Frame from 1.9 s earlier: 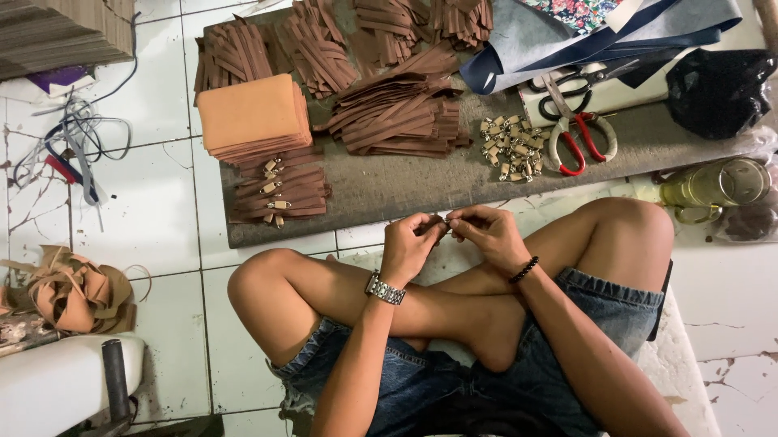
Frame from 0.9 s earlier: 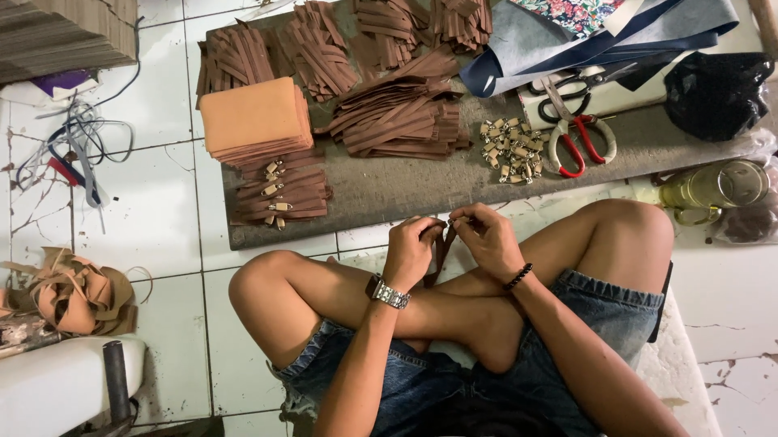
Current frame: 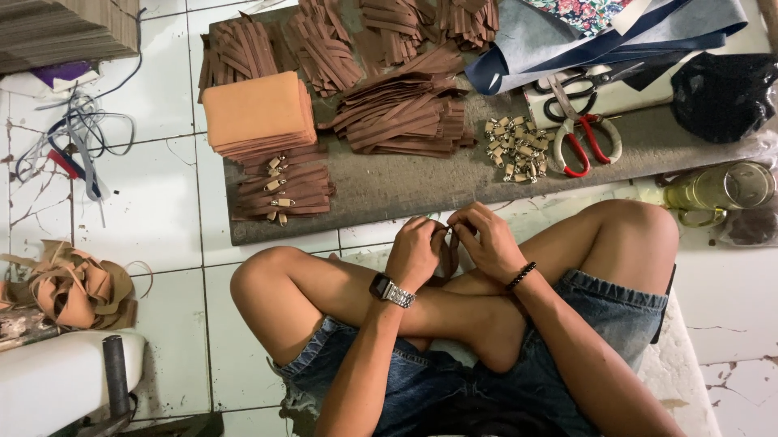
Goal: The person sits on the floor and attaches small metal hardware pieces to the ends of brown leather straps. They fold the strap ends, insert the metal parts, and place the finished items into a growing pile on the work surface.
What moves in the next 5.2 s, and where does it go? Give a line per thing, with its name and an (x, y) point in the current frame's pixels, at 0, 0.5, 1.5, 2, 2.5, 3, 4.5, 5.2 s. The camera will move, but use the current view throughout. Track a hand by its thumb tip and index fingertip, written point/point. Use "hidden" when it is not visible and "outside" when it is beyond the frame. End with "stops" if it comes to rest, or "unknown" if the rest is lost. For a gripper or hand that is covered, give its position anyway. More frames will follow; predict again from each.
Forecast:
brown zipper strip: (450, 254) (445, 241) (442, 237) (439, 242) (441, 240) (441, 243) (438, 239) (434, 252)
left hand: (441, 234)/(436, 239) (448, 221)/(447, 221) (455, 230)/(459, 236) (454, 228)/(457, 231) (455, 231)/(461, 233) (454, 226)/(457, 230) (450, 226)/(455, 231) (440, 216)/(442, 220)
right hand: (457, 225)/(451, 221) (462, 221)/(455, 212) (460, 217)/(455, 219) (463, 217)/(454, 215) (457, 221)/(453, 221) (458, 215)/(453, 212) (450, 224)/(449, 221) (441, 236)/(439, 234)

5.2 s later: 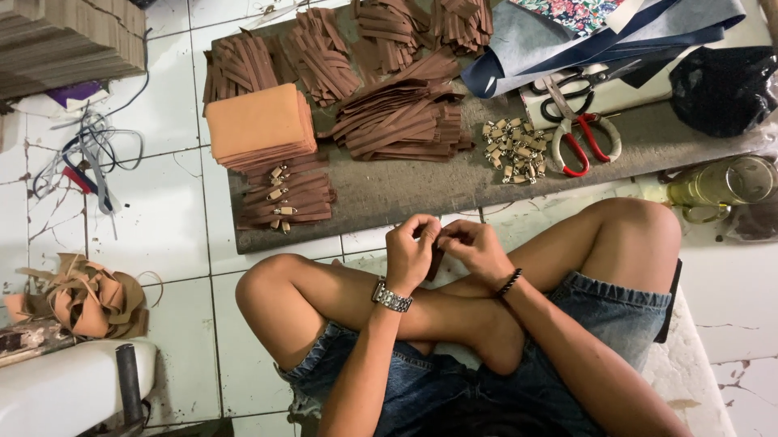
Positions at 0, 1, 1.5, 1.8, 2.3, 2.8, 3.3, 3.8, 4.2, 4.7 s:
brown zipper strip: (435, 255) (436, 251) (429, 245) (428, 245) (428, 230) (297, 169) (286, 168) stops
metal zipper slider: hidden (437, 255) (432, 256) (431, 256) (434, 241) (360, 203) (289, 166) stops
brown zipper strip: hidden hidden hidden hidden hidden hidden hidden hidden (395, 149) (417, 203)
left hand: (437, 219)/(440, 223) (426, 222)/(428, 226) (423, 222)/(427, 225) (423, 222)/(427, 223) (417, 213)/(419, 212) (425, 215)/(432, 219) (433, 223)/(442, 219) (436, 221)/(442, 216) (428, 216)/(432, 210) (397, 197)/(402, 190)
right hand: (440, 239)/(438, 237) (437, 244)/(436, 250) (429, 247)/(434, 254) (428, 246)/(432, 253) (429, 233)/(424, 232) (302, 181)/(296, 171) (387, 171)/(392, 163) (428, 152)/(434, 150) (405, 141)/(406, 129) (422, 218)/(429, 212)

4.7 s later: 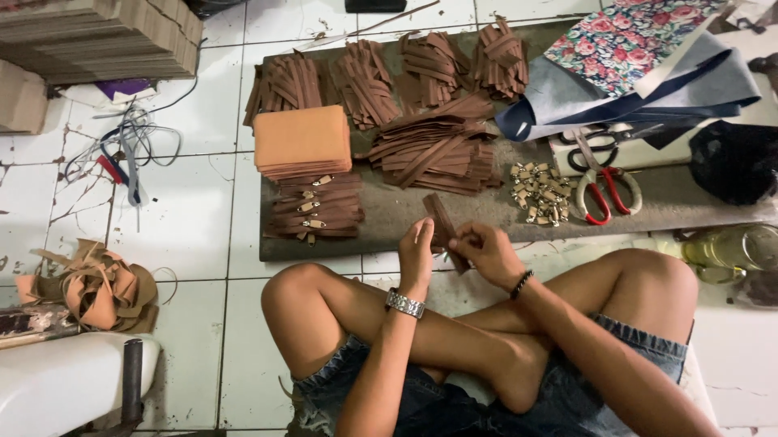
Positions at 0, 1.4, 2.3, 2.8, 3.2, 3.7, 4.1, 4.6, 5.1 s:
brown zipper strip: (445, 231) (477, 279) (467, 263) (468, 279) (468, 277) (461, 272) stops
metal zipper slider: hidden hidden hidden hidden hidden hidden (500, 214) (482, 247) (486, 243)
left hand: (428, 222)/(430, 216) (465, 250)/(469, 250) (459, 241)/(456, 239) (479, 254)/(477, 257) (475, 255)/(464, 255) (472, 253)/(467, 252) (467, 248)/(466, 250) stops
right hand: (450, 246)/(455, 240) (474, 256)/(474, 252) (482, 240)/(481, 242) (474, 249)/(475, 246) (540, 224)/(538, 215) (529, 217)/(531, 206) (502, 223)/(507, 220) (486, 250)/(483, 240) (488, 246)/(490, 238)

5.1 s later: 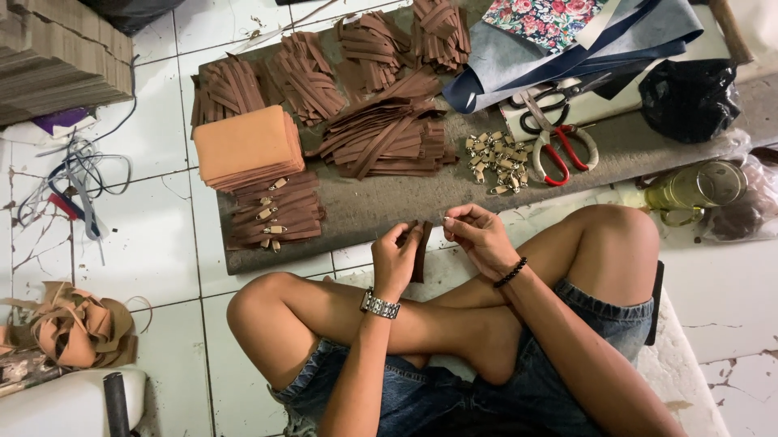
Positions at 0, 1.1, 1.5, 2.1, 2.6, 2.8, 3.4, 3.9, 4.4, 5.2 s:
metal zipper slider: (446, 221) (434, 231) stops
left hand: (420, 227)/(423, 231) (427, 237)/(424, 243) (429, 235)/(427, 242) (430, 234)/(427, 244) (429, 238)/(428, 245) (431, 237)/(428, 246) (428, 232)/(426, 237) (427, 230)/(426, 232) (429, 239)/(427, 243) (433, 239)/(431, 240)
right hand: (448, 224)/(450, 216) (438, 234)/(438, 229) (442, 230)/(441, 226) (442, 230)/(440, 227) (441, 232)/(437, 228) (441, 233)/(438, 226) (439, 233)/(440, 216) (440, 230)/(436, 222) (442, 230)/(434, 225) (438, 236)/(428, 223)

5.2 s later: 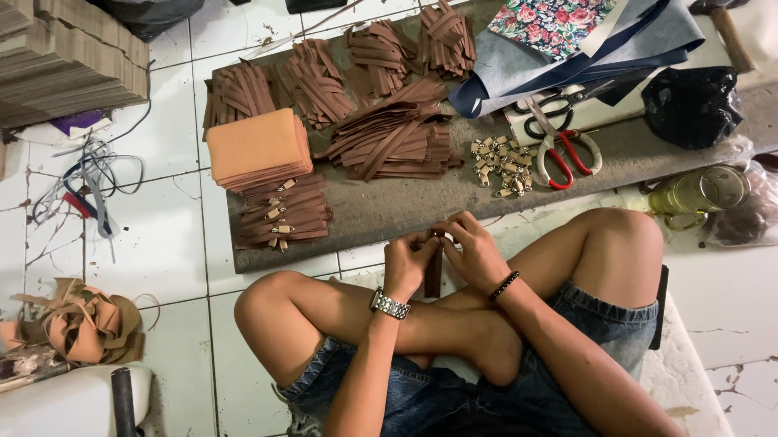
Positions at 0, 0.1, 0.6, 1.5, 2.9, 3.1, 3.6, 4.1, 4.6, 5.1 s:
metal zipper slider: (438, 234) (436, 237) (447, 248) (447, 245) (441, 241) (437, 239) (433, 233) stops

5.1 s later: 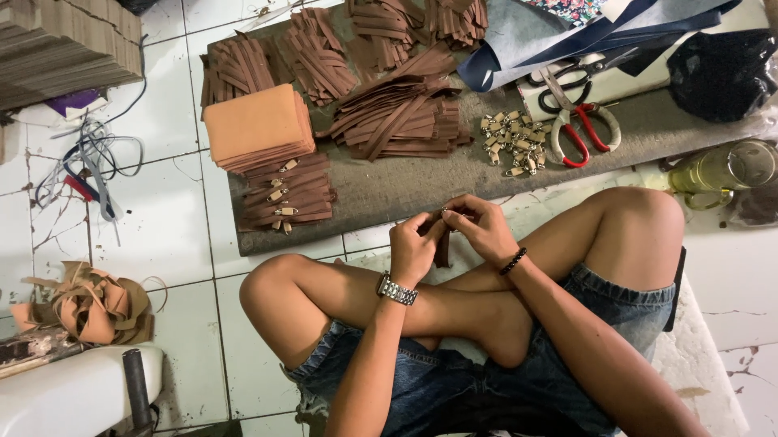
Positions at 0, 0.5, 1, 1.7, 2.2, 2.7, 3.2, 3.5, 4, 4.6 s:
brown zipper strip: (441, 243) (441, 244) (444, 242) (441, 221) (440, 208) (446, 208) (448, 210) (449, 210) (449, 211) (452, 226)
left hand: (443, 222)/(444, 222) (441, 225)/(444, 227) (444, 218)/(445, 217) (436, 206)/(437, 207) (450, 206)/(448, 205) (445, 206)/(452, 203) (449, 210)/(452, 210) stops
right hand: (446, 213)/(444, 207) (446, 213)/(446, 212) (443, 216)/(445, 202) (443, 227)/(443, 216) (444, 205)/(443, 192) (451, 206)/(449, 199) (453, 205)/(451, 199) (453, 207)/(451, 201) (455, 210)/(452, 203) (456, 200)/(454, 202)

